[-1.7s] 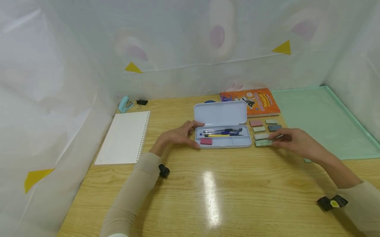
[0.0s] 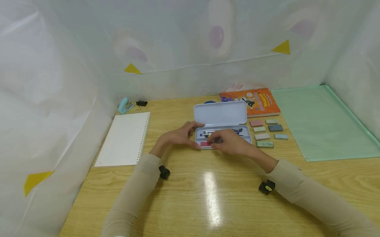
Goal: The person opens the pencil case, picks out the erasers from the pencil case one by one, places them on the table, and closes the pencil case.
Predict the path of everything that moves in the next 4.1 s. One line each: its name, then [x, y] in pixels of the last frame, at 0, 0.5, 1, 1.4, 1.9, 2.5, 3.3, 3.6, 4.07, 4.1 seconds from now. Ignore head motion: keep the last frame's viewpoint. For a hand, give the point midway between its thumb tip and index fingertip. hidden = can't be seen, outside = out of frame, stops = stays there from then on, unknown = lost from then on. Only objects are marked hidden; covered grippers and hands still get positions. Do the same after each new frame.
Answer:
bright pink eraser: [205, 144] [206, 144] [217, 138] [240, 132] [274, 135] [282, 143] stops
right hand: [211, 145] [209, 144] [219, 134] [243, 130] [277, 133] [286, 141] [297, 132] [277, 116] [249, 101] [249, 100]

